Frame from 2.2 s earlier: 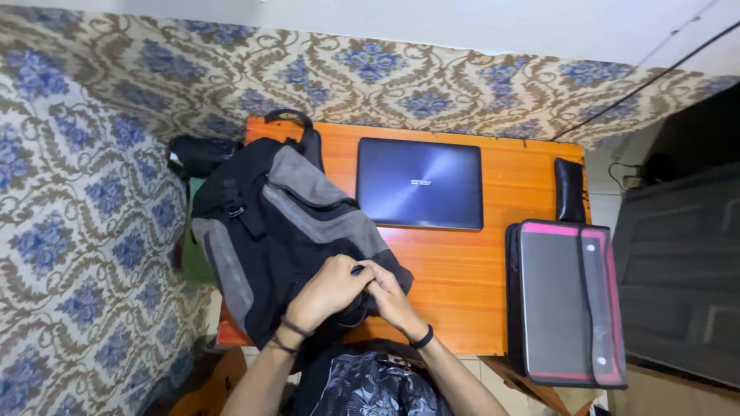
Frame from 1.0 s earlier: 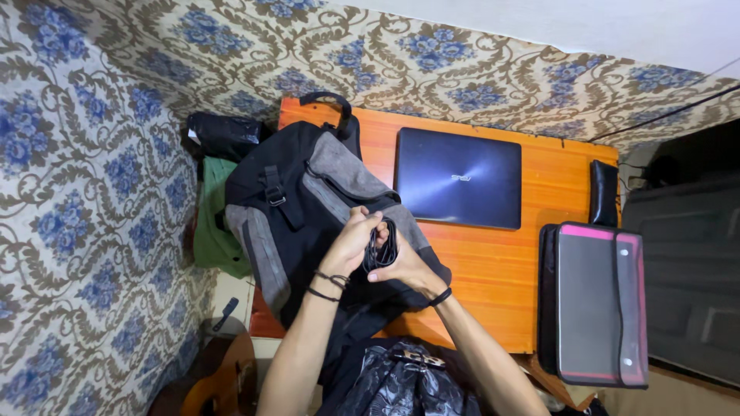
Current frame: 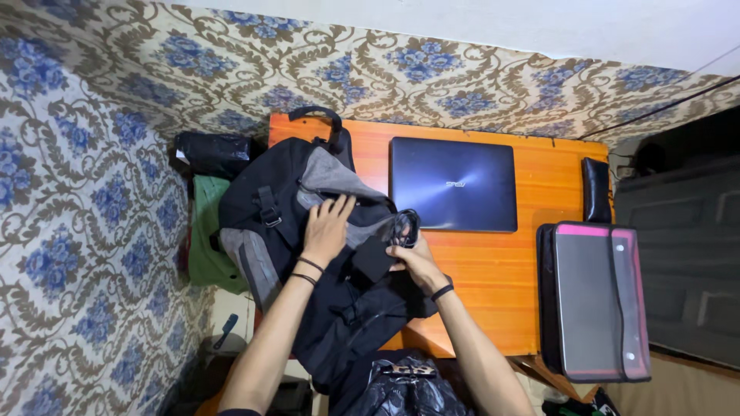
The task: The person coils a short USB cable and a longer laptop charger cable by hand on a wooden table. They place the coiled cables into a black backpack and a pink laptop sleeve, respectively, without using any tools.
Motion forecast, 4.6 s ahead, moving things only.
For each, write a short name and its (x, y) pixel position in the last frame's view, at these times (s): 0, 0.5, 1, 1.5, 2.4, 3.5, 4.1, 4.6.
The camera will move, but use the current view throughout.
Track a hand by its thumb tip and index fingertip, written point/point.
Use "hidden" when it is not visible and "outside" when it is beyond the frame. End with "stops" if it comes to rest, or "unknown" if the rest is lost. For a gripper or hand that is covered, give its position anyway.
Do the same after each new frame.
black laptop charger with coiled cable: (384, 246) (358, 236) (354, 211) (357, 213) (365, 204) (349, 210) (359, 218) (345, 215)
left hand: (346, 223)/(353, 195) (340, 208)/(333, 207) (326, 223)/(325, 216) (321, 226)/(319, 219) (362, 206)/(349, 203) (327, 227)/(338, 190) (338, 226)/(341, 209) (325, 224)/(307, 226)
right hand: (389, 251)/(399, 235) (363, 235)/(358, 230) (367, 196)/(364, 199) (369, 207)/(378, 202) (352, 206)/(376, 207) (344, 216)/(363, 204) (370, 227)/(374, 211) (360, 224)/(370, 208)

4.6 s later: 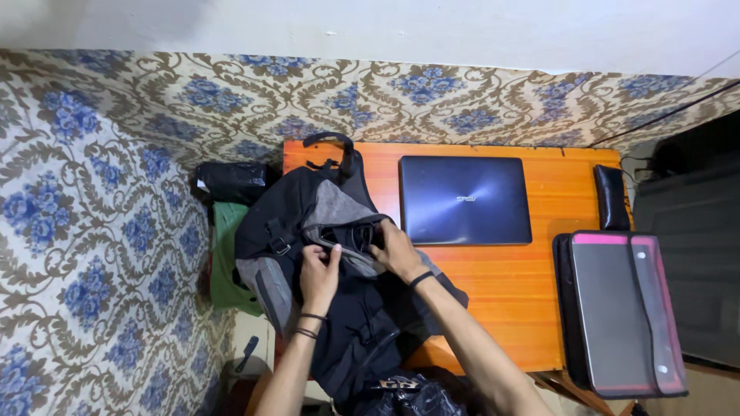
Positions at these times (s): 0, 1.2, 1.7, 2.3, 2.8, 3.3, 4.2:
black laptop charger with coiled cable: (357, 237) (355, 223) (380, 227) hidden hidden hidden hidden
left hand: (338, 248)/(321, 250) (352, 238)/(344, 235) (358, 240)/(370, 227) (364, 233)/(355, 230) (355, 238)/(360, 230) (346, 236)/(348, 230) (312, 219)/(318, 207)
right hand: (373, 246)/(382, 229) (358, 228)/(365, 224) (376, 239)/(387, 227) (378, 256)/(384, 253) (374, 240)/(378, 227) (379, 248)/(381, 238) (328, 221)/(330, 217)

